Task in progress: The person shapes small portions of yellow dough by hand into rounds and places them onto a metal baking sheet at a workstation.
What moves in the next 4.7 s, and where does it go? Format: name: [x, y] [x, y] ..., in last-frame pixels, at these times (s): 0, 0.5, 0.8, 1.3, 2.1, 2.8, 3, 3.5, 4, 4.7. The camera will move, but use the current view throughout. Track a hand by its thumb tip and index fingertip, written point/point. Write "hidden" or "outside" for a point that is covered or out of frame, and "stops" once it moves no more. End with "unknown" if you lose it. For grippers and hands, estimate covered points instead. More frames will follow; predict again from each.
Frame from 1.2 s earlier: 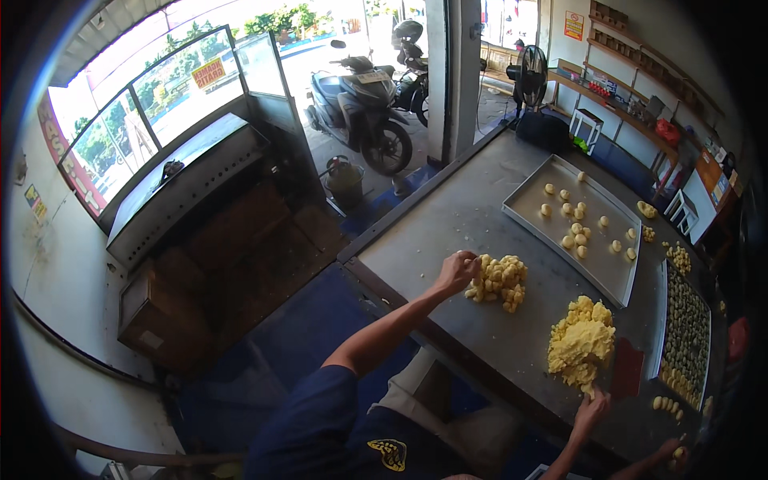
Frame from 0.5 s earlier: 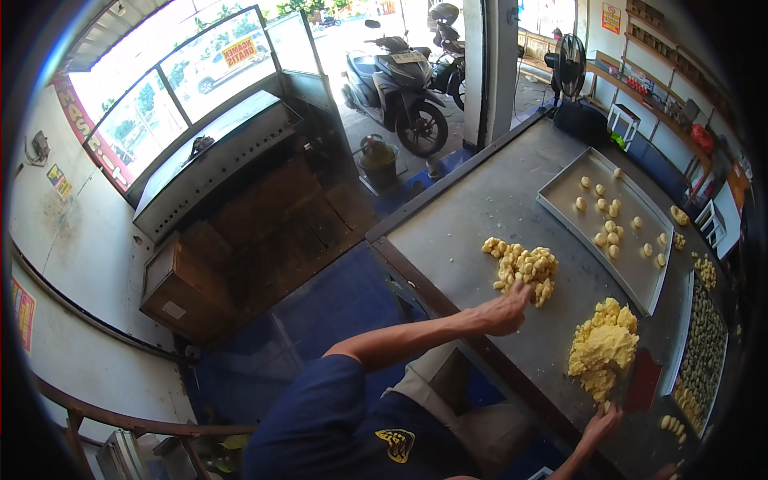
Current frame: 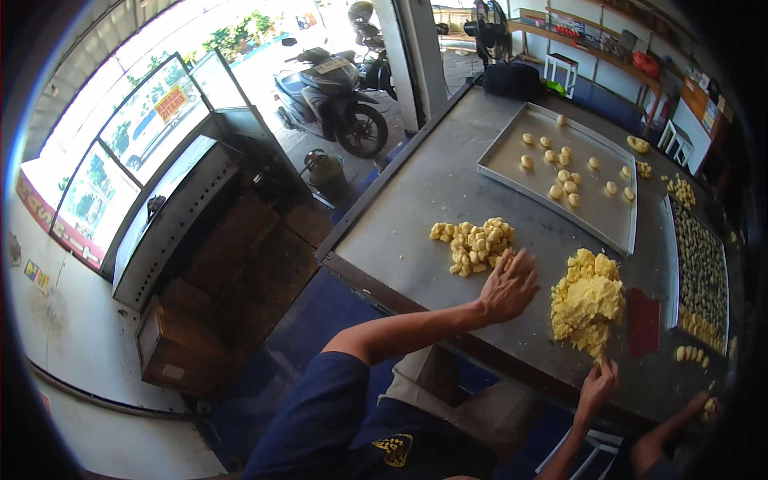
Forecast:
small yellow dough piece: hidden hidden hidden [541, 316] [529, 333] [521, 323] [519, 321] [513, 314] [509, 320] hidden
left hand: [531, 295]/[525, 279] [530, 295]/[531, 276] [499, 311]/[504, 300] [539, 317]/[537, 309] [532, 345]/[537, 328] [540, 316]/[536, 327] [536, 318]/[536, 316] [510, 312]/[514, 307] [536, 285]/[529, 282] [476, 272]/[485, 254]
right hand: [599, 367]/[605, 356] [594, 387]/[601, 368] [598, 383]/[605, 367] [570, 349]/[580, 331] [531, 341]/[541, 317] [589, 350]/[608, 333] [589, 354]/[605, 336] [584, 359]/[599, 342] [585, 358]/[602, 340] [591, 358]/[599, 345]

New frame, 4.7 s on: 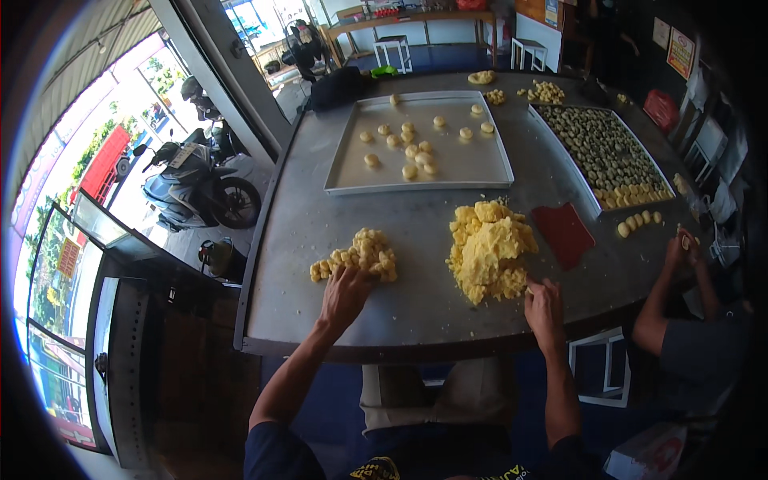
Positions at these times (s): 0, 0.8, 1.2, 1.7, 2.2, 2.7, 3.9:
small yellow dough piece: hidden hidden hidden hidden [411, 300] hidden [461, 311]
pinch of crumbly yellow filling: hidden hidden [528, 291] [526, 291] [524, 292] hidden [466, 302]
left hand: [370, 288]/[368, 268] [409, 311]/[398, 299] [424, 281]/[414, 264] [412, 282]/[407, 278] [412, 294]/[411, 290] [448, 306]/[439, 301] [468, 323]/[465, 307]
right hand: [530, 294]/[531, 279] [534, 299]/[535, 281] [535, 301]/[534, 288] [541, 304]/[543, 284] [520, 308]/[521, 286] [444, 319]/[435, 301] [462, 311]/[465, 291]

